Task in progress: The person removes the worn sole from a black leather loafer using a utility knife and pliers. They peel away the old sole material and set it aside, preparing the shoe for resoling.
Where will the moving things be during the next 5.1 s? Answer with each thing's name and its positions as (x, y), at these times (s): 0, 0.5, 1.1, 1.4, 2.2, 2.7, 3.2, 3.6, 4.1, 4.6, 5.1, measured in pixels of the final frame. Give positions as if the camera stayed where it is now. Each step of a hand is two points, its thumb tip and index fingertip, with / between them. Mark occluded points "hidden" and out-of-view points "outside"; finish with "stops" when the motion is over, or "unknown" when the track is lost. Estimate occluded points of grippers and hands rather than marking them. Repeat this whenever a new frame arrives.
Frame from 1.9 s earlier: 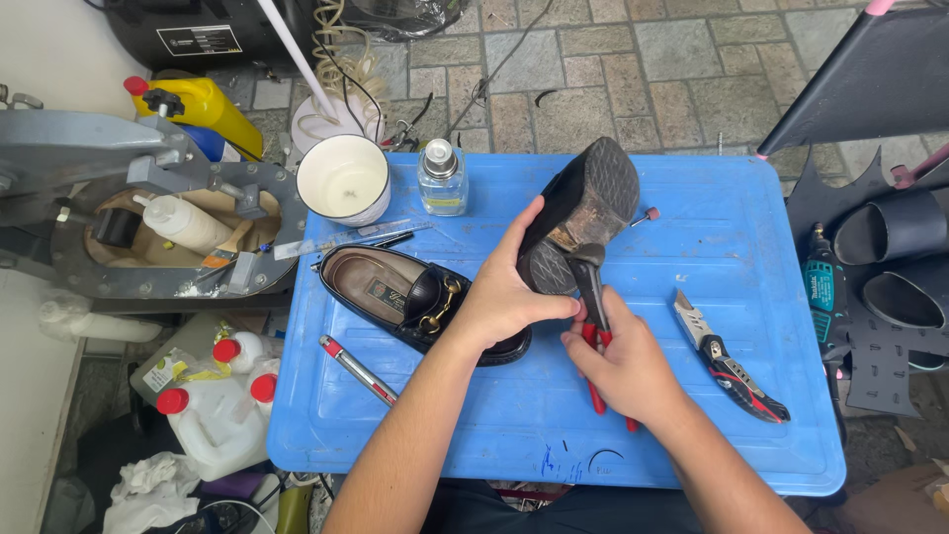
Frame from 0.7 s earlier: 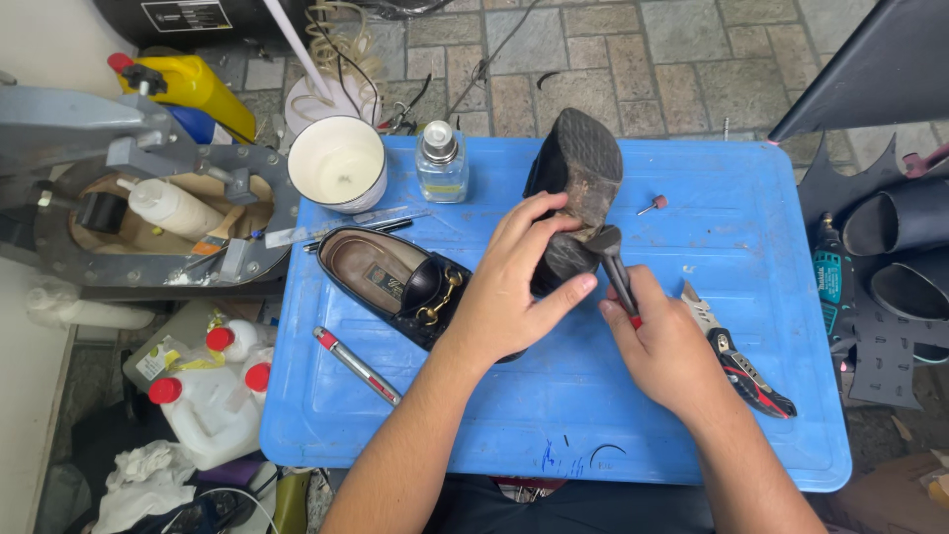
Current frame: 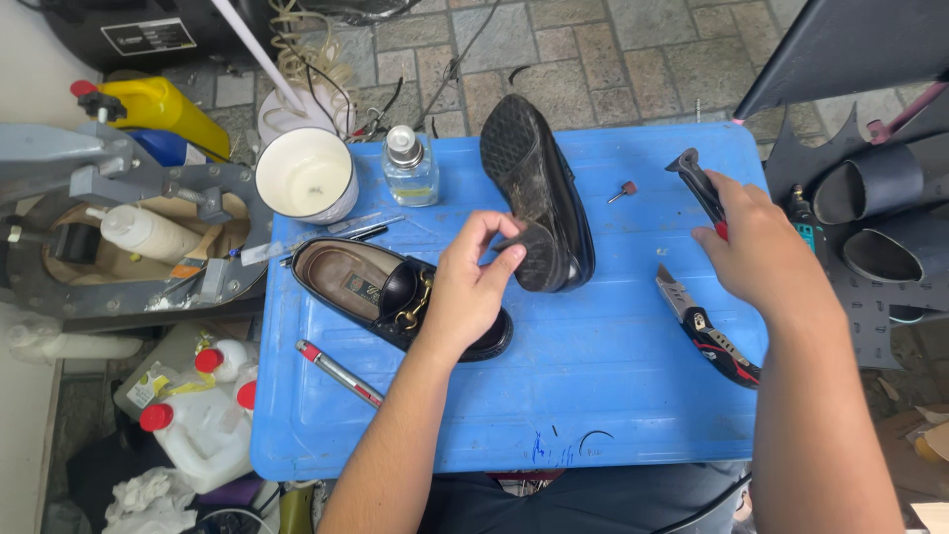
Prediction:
black leather loafer: (537, 193) (526, 210) (518, 216) (526, 219) (516, 225) (544, 231) (541, 228) (551, 227) (572, 223) (613, 200) (574, 213)
red-handled end-cutting pliers: (709, 202) (692, 198) (722, 238) stops
small rotary grinding bit: (626, 190) (626, 190) (615, 202) (627, 186) (463, 208) (384, 218) stops
worn black rubber heel piece: (537, 255) (547, 283) hidden hidden hidden hidden (565, 319) (578, 323) (602, 323) (607, 310) (592, 298)
left hand: (522, 248)/(513, 235) (576, 319)/(535, 228) (549, 289)/(537, 280) (539, 284)/(535, 271) (529, 299)/(524, 288) (554, 310)/(546, 282) (573, 322)/(552, 307) (598, 337)/(576, 311) (618, 327)/(616, 316) (628, 328)/(609, 284) (600, 336)/(550, 308)
right hand: (694, 231)/(712, 168) (684, 241)/(710, 178) (621, 218)/(613, 206) (621, 207)/(622, 185) (384, 242)/(381, 235) (400, 258)/(401, 245) (562, 230)/(595, 219) (562, 251)/(577, 258) (599, 221)/(598, 239) (633, 213)/(624, 217) (595, 242)/(601, 228)

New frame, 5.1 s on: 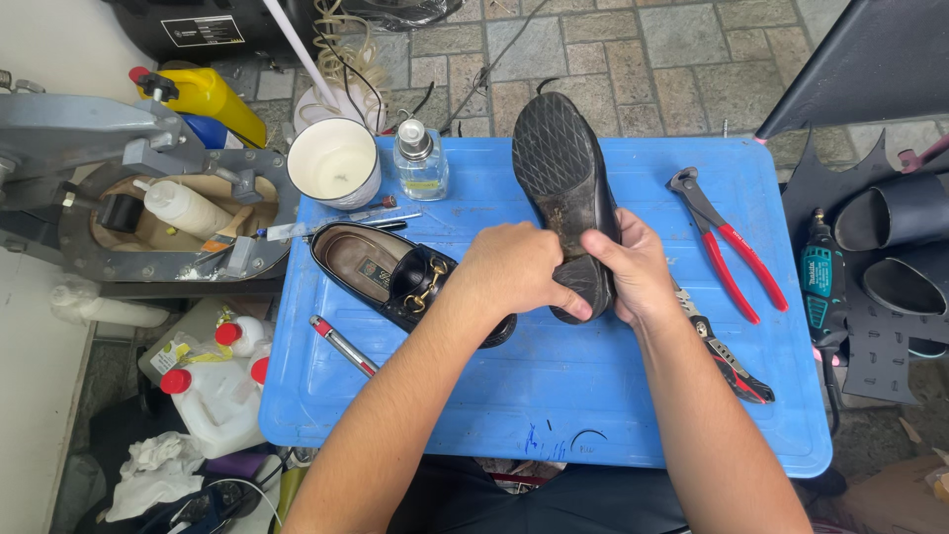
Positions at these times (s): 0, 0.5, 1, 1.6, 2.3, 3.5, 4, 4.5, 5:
black leather loafer: (566, 200) (589, 189) (618, 178) (581, 179) (600, 190) (566, 185) (571, 193) (562, 197) (560, 202)
worn black rubber heel piece: (580, 285) (579, 306) (576, 293) (572, 278) hidden (544, 264) (555, 273) hidden hidden
left hand: (584, 321)/(539, 293) (591, 318)/(533, 318) (592, 309)/(548, 316) (587, 322)/(520, 305) (598, 310)/(553, 321) (527, 284)/(566, 207) (544, 296)/(566, 224) (540, 300)/(565, 218) (543, 305)/(550, 239)
right hand: (586, 230)/(594, 219) (589, 228)/(616, 226) (614, 215)/(640, 225) (589, 223)/(605, 208) (606, 215)/(621, 219) (597, 221)/(587, 199) (528, 307)/(577, 280) (533, 297)/(558, 285) (529, 297)/(549, 283)

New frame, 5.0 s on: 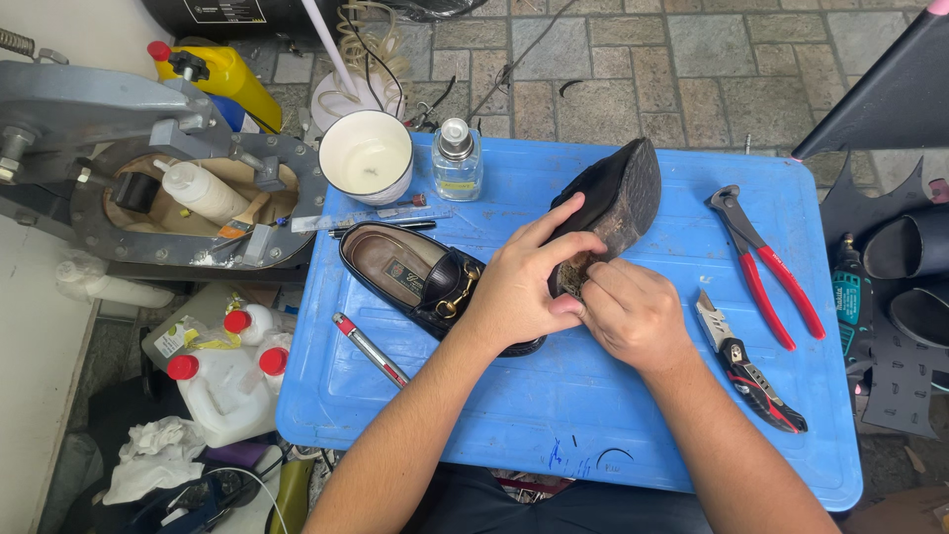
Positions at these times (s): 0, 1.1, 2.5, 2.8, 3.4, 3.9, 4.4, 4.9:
black leather loafer: (608, 211) (606, 204) (603, 221) (629, 231) (607, 197) (635, 181) (645, 216) (595, 274)
worn black rubber heel piece: hidden (585, 276) (697, 214) (708, 228) (747, 204) (767, 204) stops
left hand: (582, 314)/(596, 248) (586, 294)/(593, 213) (615, 289)/(569, 201) (627, 317)/(611, 229) (517, 221)/(524, 218) (616, 296)/(561, 257) (597, 283)/(576, 261) (602, 284)/(539, 187)
right hand: (567, 305)/(590, 292) (559, 284)/(559, 262) (685, 216)/(742, 190) (699, 242)/(721, 212) (742, 218)/(772, 190) (695, 213)/(672, 180) (661, 246)/(675, 195) (622, 286)/(612, 232)

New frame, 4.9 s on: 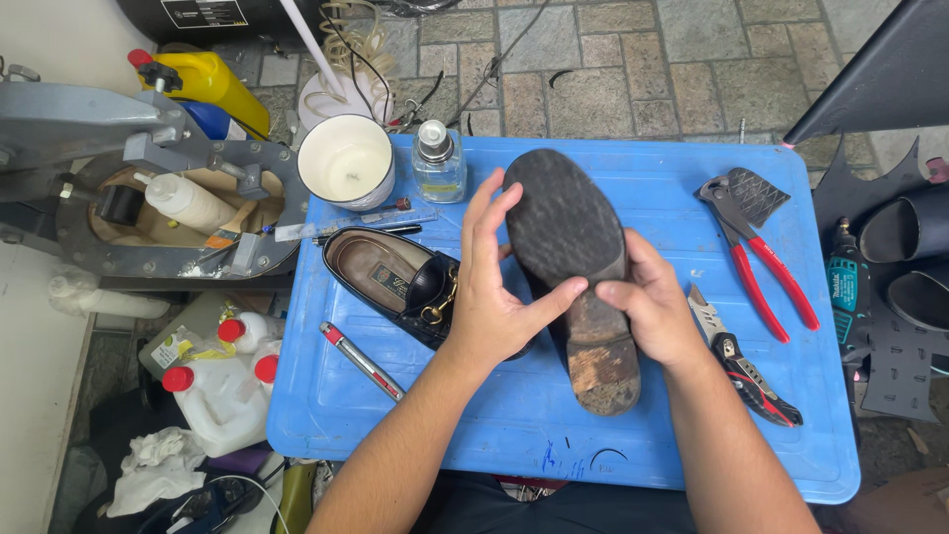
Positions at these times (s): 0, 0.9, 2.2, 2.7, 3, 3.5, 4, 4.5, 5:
black leather loafer: (578, 274) (620, 235) (591, 227) (592, 236) (596, 218) (582, 232) (582, 232) (582, 232) (616, 238)
slim silver and red snap-off knife: (363, 362) (363, 362) (363, 362) (363, 362) (363, 362) (359, 387) (379, 418) (660, 323) (694, 286)
left hand: (582, 287)/(515, 190) (579, 285)/(585, 267) (543, 292)/(562, 196) (519, 299)/(568, 220) (561, 301)/(566, 214) (367, 386)/(386, 364) (398, 426)/(396, 394) (623, 324)/(607, 294) (593, 238)/(577, 214)
right hand: (606, 286)/(595, 231) (643, 241)/(642, 214) (654, 237)/(681, 202) (702, 332)/(720, 307) (680, 336)/(695, 303) (590, 315)/(602, 267) (601, 324)/(595, 303) (666, 307)/(632, 298) (668, 297)/(682, 271)

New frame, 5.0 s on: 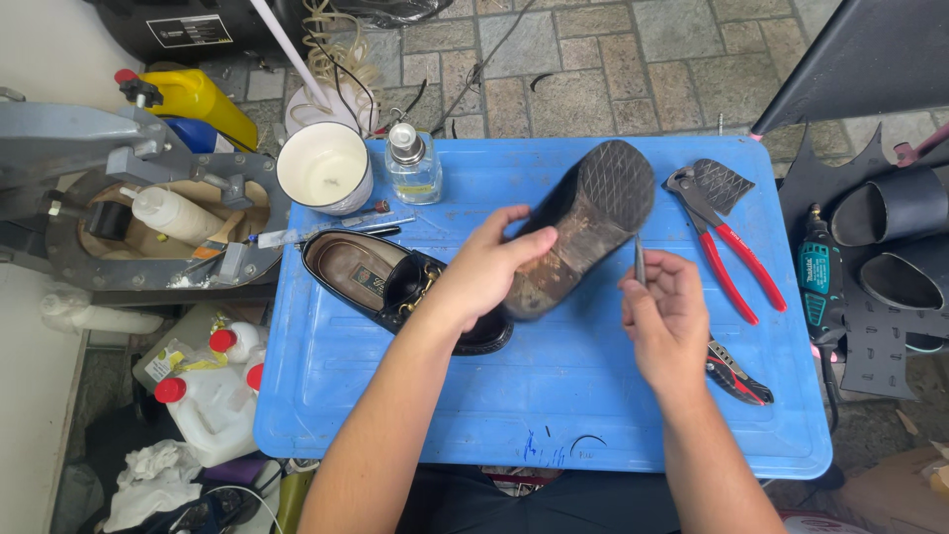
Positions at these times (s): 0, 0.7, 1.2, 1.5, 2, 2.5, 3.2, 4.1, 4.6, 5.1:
black leather loafer: (578, 230) (588, 299) (594, 293) (597, 293) (600, 293) (593, 289) (583, 288) (598, 218) (595, 223) (591, 235)
slim silver and red snap-off knife: (641, 270) (691, 328) (695, 328) (698, 326) (697, 318) (683, 318) (699, 314) (686, 258) stops
left hand: (551, 230)/(540, 209) (555, 313)/(550, 273) (608, 353)/(552, 282) (601, 353)/(556, 282) (596, 354)/(559, 276) (593, 350)/(563, 268) (608, 330)/(534, 221) (542, 270)/(589, 171) (539, 267)/(591, 180) (541, 265)/(601, 191)
right hand: (630, 284)/(642, 258) (657, 337)/(653, 298) (656, 333)/(652, 296) (660, 334)/(653, 297) (668, 333)/(653, 296) (649, 324)/(649, 288) (672, 321)/(670, 290) (689, 224)/(711, 181) (652, 226)/(702, 193) (669, 237)/(701, 212)

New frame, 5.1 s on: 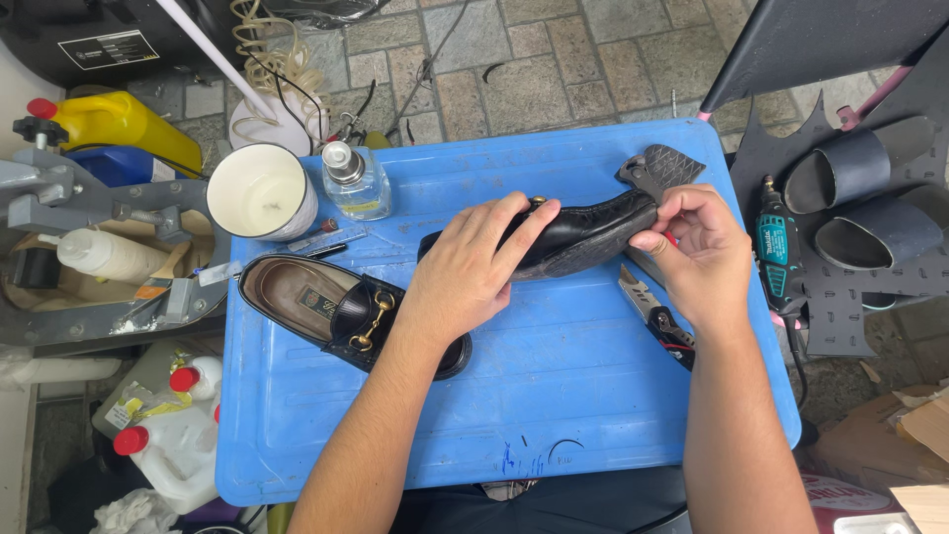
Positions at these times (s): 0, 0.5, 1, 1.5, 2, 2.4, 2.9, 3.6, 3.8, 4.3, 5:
black leather loafer: (552, 240) (536, 240) (529, 266) (509, 227) (511, 218) (511, 220) (511, 221) (511, 221) (511, 222) (511, 222) (500, 213)
black and red folding utility knife: (663, 323) (663, 323) (665, 332) (647, 317) (656, 318) (615, 355) (601, 343) (595, 338) (594, 335) (593, 329) (615, 305)
left hand: (502, 277)/(554, 199) (494, 261)/(553, 211) (586, 307)/(601, 245) (512, 292)/(557, 268) (546, 332)/(562, 276) (547, 334)/(564, 278) (550, 336)/(562, 279) (554, 335)/(559, 279) (553, 334)/(560, 279) (552, 335)/(559, 280) (556, 306)/(561, 250)
right hand: (631, 237)/(660, 210) (627, 325)/(656, 292) (629, 346)/(653, 310) (631, 281)/(642, 258) (638, 330)/(643, 298) (598, 360)/(595, 328) (590, 352)/(590, 322) (586, 351)/(587, 321) (586, 350)/(584, 323) (593, 342)/(586, 321) (601, 316)/(607, 299)

